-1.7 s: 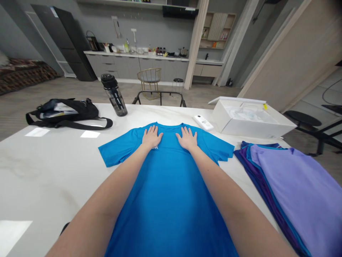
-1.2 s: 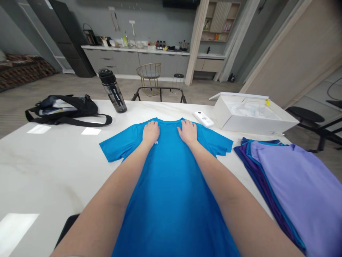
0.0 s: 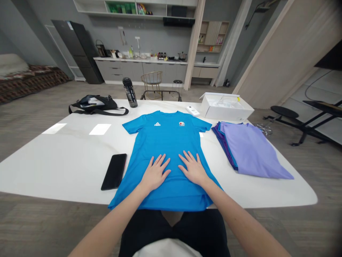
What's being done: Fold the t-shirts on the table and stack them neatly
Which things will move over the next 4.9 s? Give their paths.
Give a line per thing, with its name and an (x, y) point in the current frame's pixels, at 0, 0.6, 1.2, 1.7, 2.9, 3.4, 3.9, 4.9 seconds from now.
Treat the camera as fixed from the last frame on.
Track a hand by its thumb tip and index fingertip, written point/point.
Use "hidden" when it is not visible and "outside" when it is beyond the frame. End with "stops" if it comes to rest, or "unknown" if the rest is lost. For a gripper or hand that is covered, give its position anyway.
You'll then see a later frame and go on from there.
bright blue t-shirt: (169, 151) (169, 151) (170, 152) (170, 153) (169, 159) (169, 157) (170, 154) (170, 150)
left hand: (170, 171)/(172, 159) (158, 201)/(161, 194) (163, 191)/(164, 188) (144, 195)/(153, 187) (106, 211)/(113, 206) (110, 215)/(117, 209) (157, 143)/(152, 136) (150, 117)/(149, 113)
right hand: (179, 166)/(178, 155) (194, 197)/(191, 193) (180, 198)/(182, 189) (204, 190)/(197, 184) (229, 200)/(223, 197) (225, 202)/(223, 199) (180, 144)/(182, 138) (182, 118)/(184, 115)

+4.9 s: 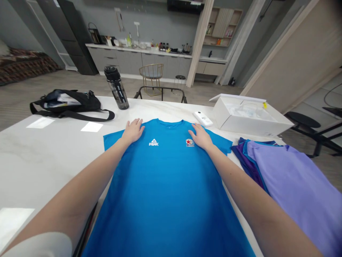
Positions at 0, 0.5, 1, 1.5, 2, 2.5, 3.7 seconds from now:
bright blue t-shirt: (170, 178) (169, 171) (171, 171) (169, 177) (166, 189) (167, 198) (168, 198)
left hand: (144, 126)/(143, 120) (158, 123)/(153, 117) (164, 129)/(161, 121) (168, 146)/(164, 136) (211, 204)/(204, 180) outside outside
right hand: (189, 131)/(192, 125) (177, 124)/(183, 119) (186, 125)/(191, 121) (209, 139)/(212, 135) (212, 152)/(212, 145) (227, 151)/(224, 146) (227, 151)/(228, 147)

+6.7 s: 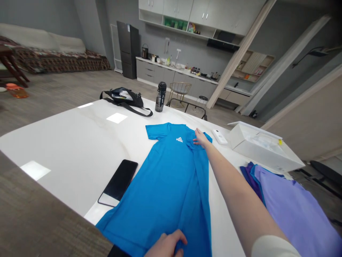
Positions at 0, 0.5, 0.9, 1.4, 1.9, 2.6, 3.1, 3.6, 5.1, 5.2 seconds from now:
bright blue t-shirt: (168, 178) (173, 181) (175, 183) (173, 182) (173, 181) (172, 181) (173, 182) (174, 181) (177, 189) (178, 189)
left hand: (180, 251)/(187, 245) (183, 236)/(182, 220) (197, 251)/(193, 251) (194, 235)/(195, 223) (189, 232)/(189, 227) (175, 236)/(178, 236) outside outside outside outside
right hand: (196, 130)/(195, 130) (200, 154)/(199, 149) (200, 162)/(200, 156) (196, 167)/(196, 159) (204, 164)/(205, 159) (206, 161)/(204, 160) (205, 163)/(204, 159) (200, 173)/(199, 169) outside outside

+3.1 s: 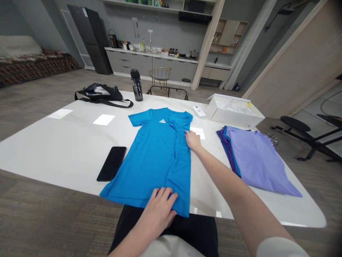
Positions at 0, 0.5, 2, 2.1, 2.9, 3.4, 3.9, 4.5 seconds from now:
bright blue t-shirt: (159, 153) (158, 152) (159, 155) (160, 155) (161, 155) (165, 149) (165, 144) (166, 145)
left hand: (174, 210)/(179, 198) (164, 201)/(175, 196) (162, 208)/(168, 207) (162, 210)/(167, 211) (178, 147)/(179, 141) (176, 115)/(173, 113) (175, 110)/(174, 111) (172, 110)/(171, 111)
right hand: (185, 134)/(186, 132) (180, 142)/(180, 140) (194, 215)/(187, 208) (192, 214)/(187, 209) (187, 144)/(186, 142) (193, 120)/(189, 115) (192, 116)/(191, 115) (191, 114)/(191, 113)

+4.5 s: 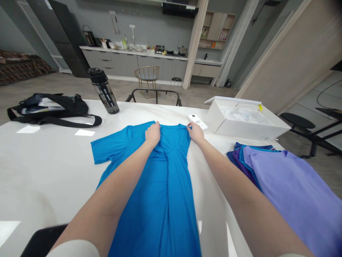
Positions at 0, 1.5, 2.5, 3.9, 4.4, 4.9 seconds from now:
bright blue t-shirt: (154, 182) (141, 230) outside (121, 236) (132, 234) (150, 223)
left hand: (159, 126)/(159, 127) (171, 202)/(176, 183) outside outside outside outside
right hand: (188, 127)/(187, 126) outside/(162, 215) outside (86, 153)/(99, 146) (125, 122)/(121, 123) (146, 130)/(137, 133)

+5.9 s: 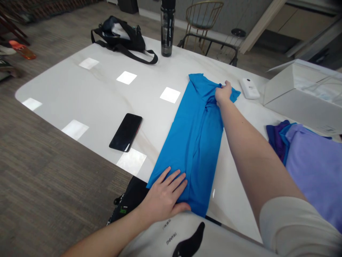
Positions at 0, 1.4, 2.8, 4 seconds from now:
bright blue t-shirt: (197, 136) (198, 139) (196, 151) (211, 130)
left hand: (189, 205)/(190, 184) (187, 182)/(194, 165) (159, 203)/(174, 203) (217, 99)/(210, 104)
right hand: (220, 85)/(220, 80) (187, 186)/(188, 168) (203, 223)/(185, 206) (236, 120)/(228, 116)

